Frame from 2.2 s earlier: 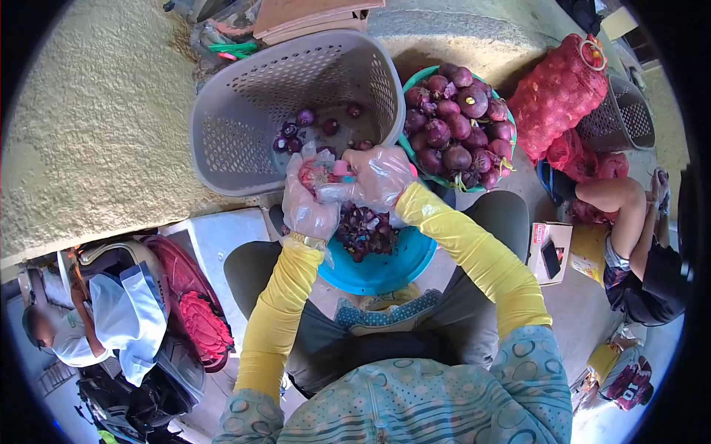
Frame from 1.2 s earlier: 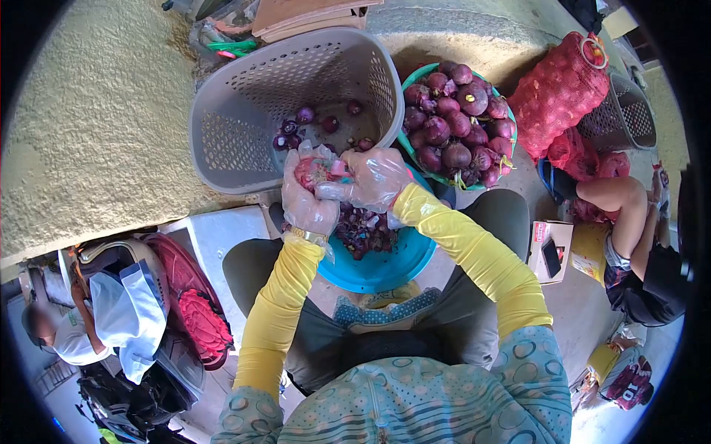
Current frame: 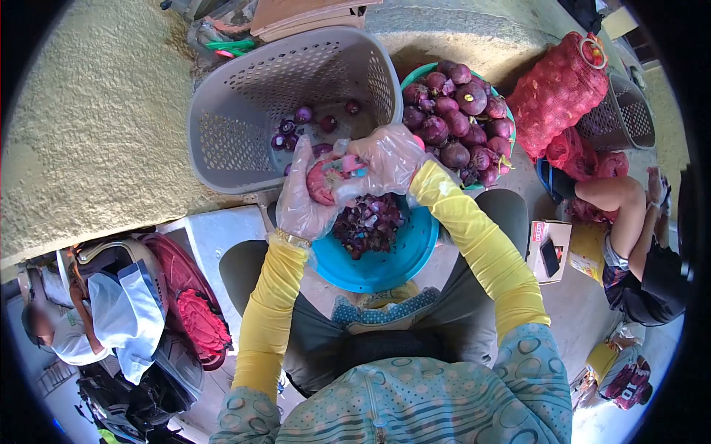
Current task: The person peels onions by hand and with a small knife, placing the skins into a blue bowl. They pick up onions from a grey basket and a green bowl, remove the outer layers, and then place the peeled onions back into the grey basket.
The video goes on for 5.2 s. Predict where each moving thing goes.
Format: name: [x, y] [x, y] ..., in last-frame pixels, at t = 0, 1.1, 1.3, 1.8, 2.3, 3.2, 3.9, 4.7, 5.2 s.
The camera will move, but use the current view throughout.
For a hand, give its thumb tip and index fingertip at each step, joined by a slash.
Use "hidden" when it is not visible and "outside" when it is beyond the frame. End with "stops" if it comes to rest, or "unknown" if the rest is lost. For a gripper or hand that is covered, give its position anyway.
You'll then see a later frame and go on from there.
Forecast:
red onion: [325, 182] [325, 181] [322, 175] [330, 157] [314, 159] [343, 164] stops
small pink-handled knife: [355, 162] [352, 167] [352, 162] [367, 155] [382, 176] [378, 195] [363, 174] hidden hidden
left hand: [307, 143]/[333, 150] [348, 184]/[312, 150] [340, 173]/[317, 146] [330, 169]/[339, 137] [316, 170]/[317, 143] [352, 181]/[340, 148] [354, 182]/[342, 148] stops
right hand: [339, 195]/[356, 163] [334, 201]/[355, 162] [331, 197]/[362, 164] [341, 165]/[362, 172] [383, 188]/[367, 184] [382, 226]/[388, 193] [370, 231]/[382, 174] [369, 217]/[376, 165] [373, 223]/[382, 169]

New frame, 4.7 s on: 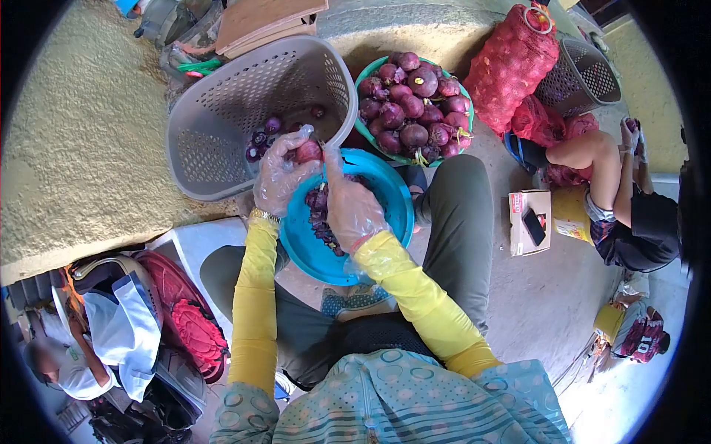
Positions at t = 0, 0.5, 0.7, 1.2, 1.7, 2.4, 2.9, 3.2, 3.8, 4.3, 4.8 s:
right hand: [336, 197]/[335, 149] [339, 201]/[340, 150] [336, 195]/[336, 148] [336, 202]/[340, 153] [337, 204]/[341, 155] [335, 206]/[341, 159] [333, 206]/[340, 160] [332, 210]/[340, 166] [334, 213]/[339, 164] [334, 215]/[339, 167] [334, 204]/[345, 164]

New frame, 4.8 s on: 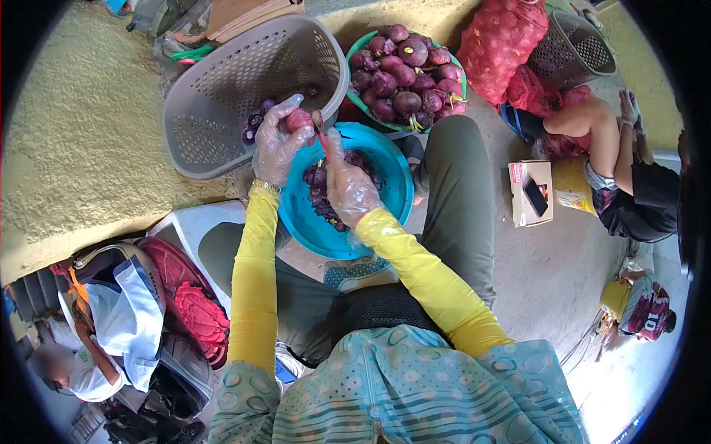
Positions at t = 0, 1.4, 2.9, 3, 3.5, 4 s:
red onion: [298, 121] [276, 143] [293, 142] [293, 143] [271, 138] [270, 124]
small pink-handled knife: [322, 140] [314, 100] [321, 112] [324, 110] [321, 117] [316, 105]
left hand: [312, 131]/[299, 104] [259, 127]/[283, 121] [273, 123]/[297, 123] [276, 125]/[300, 124] [248, 123]/[277, 114] [262, 124]/[267, 103]
right hand: [330, 169]/[339, 128] [322, 102]/[317, 125] [302, 133]/[297, 120] [304, 129]/[299, 116] [324, 130]/[314, 127] [293, 129]/[299, 118]

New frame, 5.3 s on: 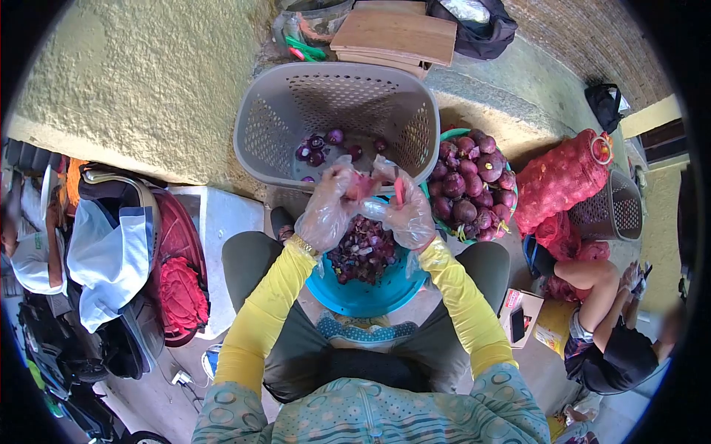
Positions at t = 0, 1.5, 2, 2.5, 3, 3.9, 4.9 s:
red onion: [355, 186] [354, 181] [350, 169] [355, 176] [356, 177] [362, 182] [362, 181]
small pink-handled knife: [399, 192] [393, 193] [398, 207] [389, 206] [386, 204] [390, 206] [413, 216]
left hand: [342, 171]/[347, 164] [336, 164]/[356, 158] [350, 181]/[345, 144] [362, 204]/[359, 152] [361, 201]/[361, 151] [361, 198]/[371, 156] [360, 205]/[365, 155]
right hand: [369, 201]/[375, 178] [389, 192]/[383, 189] [401, 194]/[383, 178] [399, 202]/[376, 179] [395, 205]/[376, 180] [397, 213]/[380, 179] [417, 200]/[400, 195]

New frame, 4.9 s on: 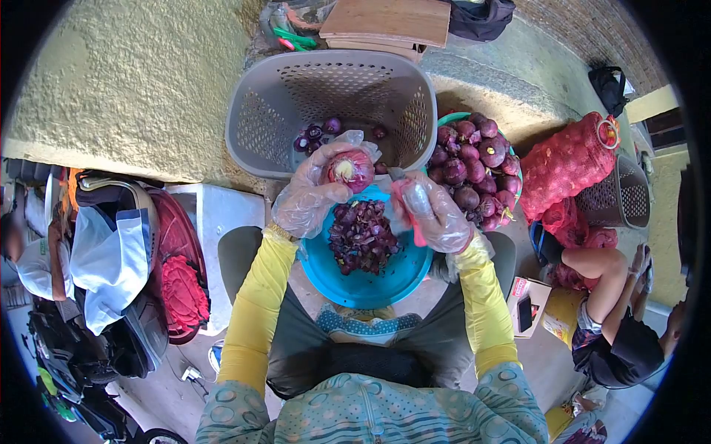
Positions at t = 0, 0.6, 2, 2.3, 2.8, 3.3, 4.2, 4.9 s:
red onion: [350, 171] [363, 183] [366, 186] [364, 181] [346, 171] [353, 199] [356, 209] [363, 204]
small pink-handled knife: [407, 206] [398, 197] [397, 202] [404, 213] [395, 221] [392, 199] [386, 214] [389, 216]
left hand: [348, 197]/[354, 144] [365, 213]/[373, 159] [363, 196]/[373, 165] [356, 174]/[366, 161] [330, 158]/[354, 154] [348, 165]/[352, 199] [361, 173]/[359, 209] [364, 187]/[376, 189]
right hand: [410, 189]/[393, 184] [375, 210]/[393, 203] [370, 220]/[402, 206] [365, 240]/[382, 225] [357, 251]/[384, 232] [369, 219]/[395, 205] [368, 228]/[389, 219] [371, 227]/[392, 220]

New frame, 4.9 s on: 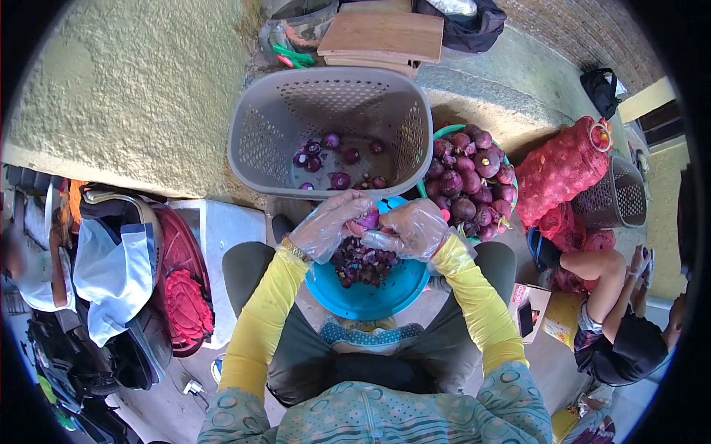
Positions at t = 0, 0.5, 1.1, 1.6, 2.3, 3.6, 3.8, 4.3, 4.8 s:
red onion: [363, 219] [356, 157] [359, 158] [358, 158] [354, 175] [345, 160] [350, 157] [359, 152] [363, 153]
small pink-handled knife: [389, 229] [397, 152] [390, 157] [386, 160] [383, 187] [388, 220] [387, 218] [392, 163] [387, 164]
left hand: [364, 202]/[375, 203] [351, 131]/[371, 135] [355, 123]/[374, 146] [352, 124]/[373, 145] [349, 142]/[365, 162] [336, 129]/[362, 139] [342, 133]/[363, 134] [348, 146]/[363, 130] [354, 150]/[364, 134]
right hand: [372, 240]/[392, 233] [378, 176]/[397, 153] [367, 175]/[382, 164] [365, 174]/[376, 164] [357, 208]/[373, 195] [357, 258]/[380, 238] [364, 262]/[380, 235] [367, 182]/[392, 165] [364, 181]/[380, 162]

